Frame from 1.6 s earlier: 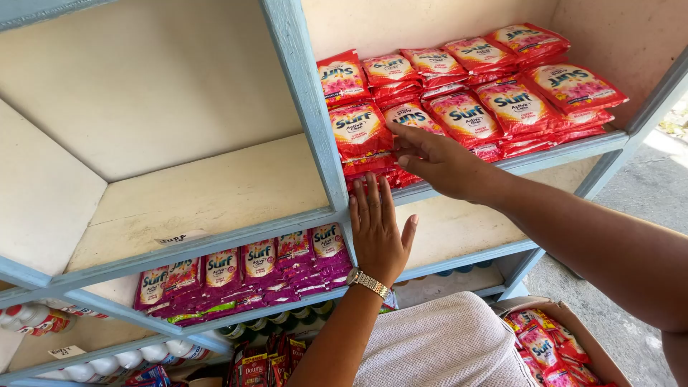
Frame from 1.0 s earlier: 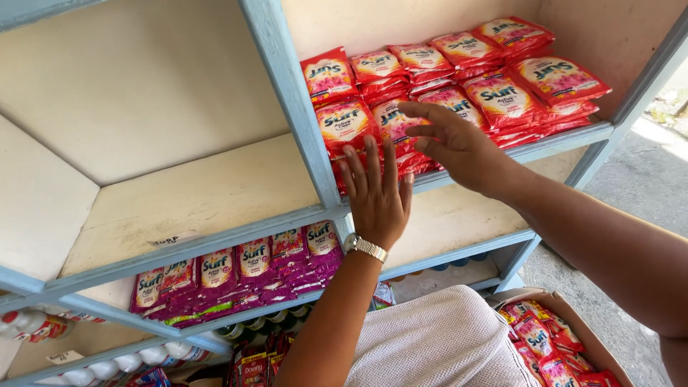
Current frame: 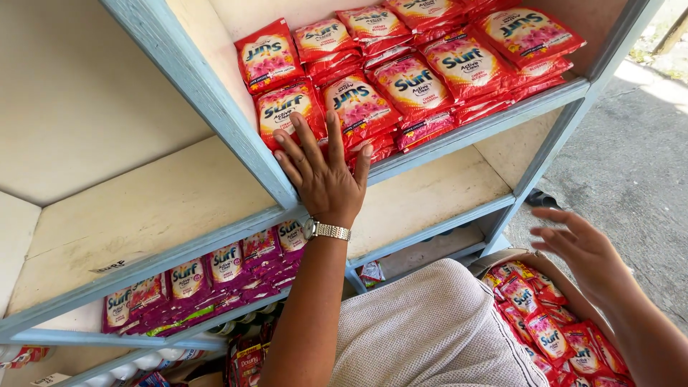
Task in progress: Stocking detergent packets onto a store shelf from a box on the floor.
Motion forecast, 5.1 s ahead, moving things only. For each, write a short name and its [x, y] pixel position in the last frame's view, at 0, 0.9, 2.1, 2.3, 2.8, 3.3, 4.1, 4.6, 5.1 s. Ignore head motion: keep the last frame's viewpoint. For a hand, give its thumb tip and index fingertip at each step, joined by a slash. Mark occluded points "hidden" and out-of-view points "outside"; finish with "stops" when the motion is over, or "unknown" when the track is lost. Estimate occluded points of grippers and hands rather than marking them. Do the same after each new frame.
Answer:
red Surf detergent sachet strip: hidden hidden [476, 296] [476, 296] [476, 296] [475, 300] [494, 316] [514, 273] [531, 241]
left hand: [367, 147]/[329, 113] [400, 244]/[392, 219] [452, 316]/[454, 300] [454, 315]/[455, 299] [454, 315]/[455, 301] [452, 317]/[453, 302] [453, 317]/[455, 302] [454, 314]/[457, 299] [451, 313]/[453, 293]
right hand: [545, 231]/[535, 217] [572, 273]/[567, 260] [493, 348]/[506, 336] [495, 320]/[500, 303] [480, 323]/[477, 312] [487, 314]/[491, 318] [508, 340]/[509, 347] [546, 284]/[541, 285] [572, 246]/[561, 243]

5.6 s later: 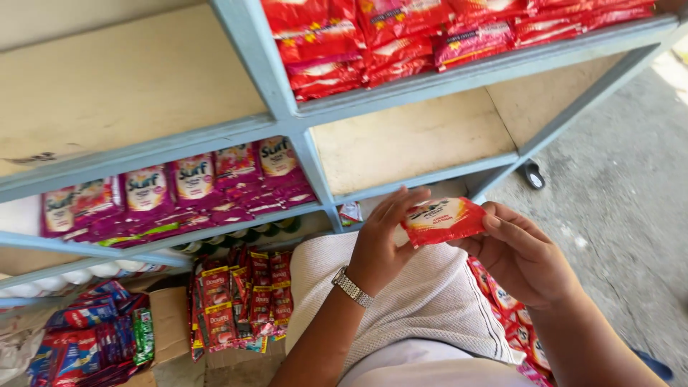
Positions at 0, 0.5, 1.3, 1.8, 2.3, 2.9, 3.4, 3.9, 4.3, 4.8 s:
red Surf detergent sachet strip: [443, 220] [362, 227] [402, 261] [409, 269] [408, 256] [405, 280] [407, 267] [398, 259] [404, 254] [413, 261]
left hand: [426, 240]/[424, 193] [355, 234]/[362, 224] [393, 270]/[399, 255] [399, 282]/[388, 249] [397, 269]/[388, 248] [392, 278]/[383, 269] [388, 265]/[382, 248] [386, 251]/[381, 230] [388, 241]/[386, 224] [372, 240]/[387, 255]
right hand: [497, 213]/[481, 226] [405, 269]/[394, 242] [433, 240]/[400, 250] [417, 249]/[409, 244] [429, 245]/[420, 234] [424, 263]/[416, 261] [436, 248]/[426, 249] [426, 265]/[410, 263] [429, 251]/[410, 253] [432, 256]/[426, 258]

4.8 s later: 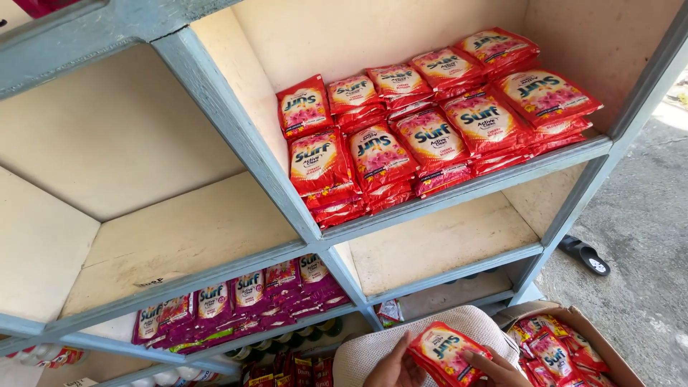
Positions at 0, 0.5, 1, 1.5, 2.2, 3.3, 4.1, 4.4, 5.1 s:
red Surf detergent sachet strip: [448, 354] [441, 357] [455, 365] [459, 285] [410, 132] [383, 138] [389, 147] hidden hidden
left hand: [404, 331]/[423, 347] [406, 341]/[414, 341] [422, 355]/[434, 357] [439, 269]/[438, 250] [376, 107]/[377, 89] [355, 108]/[352, 106] [388, 125]/[388, 124] [415, 124]/[390, 104] [416, 133]/[390, 110]
right hand: [471, 346]/[468, 349] [463, 362]/[466, 359] [465, 364]/[467, 366] [492, 313]/[475, 302] [445, 137]/[435, 142] [403, 152]/[401, 131] [404, 174]/[393, 135] [436, 168]/[429, 133] [467, 183]/[464, 157]

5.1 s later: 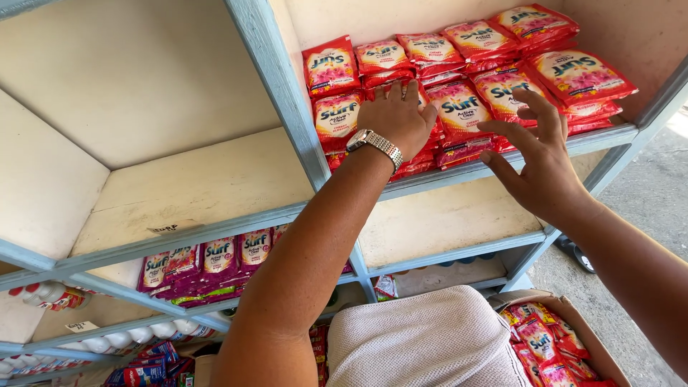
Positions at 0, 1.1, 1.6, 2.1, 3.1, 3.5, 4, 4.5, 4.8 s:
red Surf detergent sachet strip: hidden hidden hidden hidden hidden hidden hidden [531, 331] [567, 301]
left hand: [436, 105]/[410, 79] [434, 103]/[410, 78] [449, 86]/[416, 60] [449, 268]/[455, 247] [361, 321]/[362, 306] [362, 319]/[365, 307] [361, 318]/[364, 305] [361, 315]/[363, 302] [365, 313]/[370, 302]
right hand: [482, 159]/[483, 132] [542, 217]/[551, 192] unknown

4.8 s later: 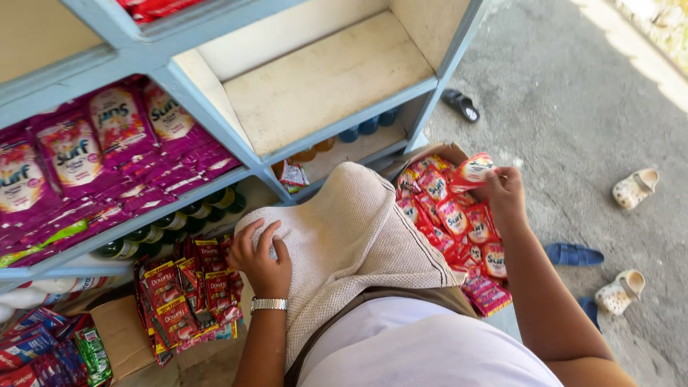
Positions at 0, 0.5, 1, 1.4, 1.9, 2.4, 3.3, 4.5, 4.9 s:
red Surf detergent sachet strip: [471, 173] [512, 172] [453, 110] [329, 124] [316, 172] [330, 205] [363, 210] [366, 246] [375, 220]
left hand: [274, 236]/[277, 223] [274, 234]/[274, 220] [298, 205]/[293, 187] [312, 143]/[297, 125] [296, 178]/[291, 161] [297, 191]/[293, 175] [294, 205]/[338, 232] [328, 231]/[346, 209] [371, 228]/[375, 214]
right hand: [486, 173]/[490, 175] [546, 146]/[552, 149] [485, 76]/[495, 78] [359, 62]/[355, 61] [348, 136]/[336, 103] [363, 163]/[351, 132] [358, 188]/[353, 171] [371, 235]/[364, 218] [366, 183]/[372, 175]

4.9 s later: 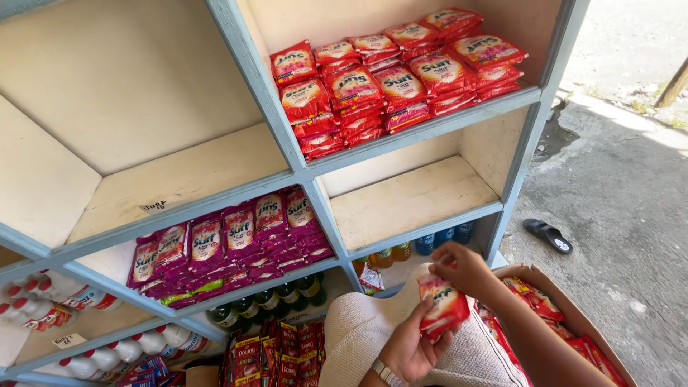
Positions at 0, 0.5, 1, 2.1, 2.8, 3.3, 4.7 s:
red Surf detergent sachet strip: [441, 304] [444, 317] [430, 305] [423, 266] [433, 299] [452, 266] [391, 97]
left hand: [435, 306]/[441, 300] [434, 313]/[432, 308] [399, 297]/[405, 296] [417, 255]/[409, 236] [418, 277]/[426, 286] [428, 237]/[434, 237] [376, 81]/[378, 80]
right hand: [432, 271]/[437, 266] [443, 283]/[434, 284] [440, 288]/[437, 282] [448, 276]/[436, 264] [465, 286]/[461, 289] [489, 278]/[483, 277] [413, 114]/[408, 103]

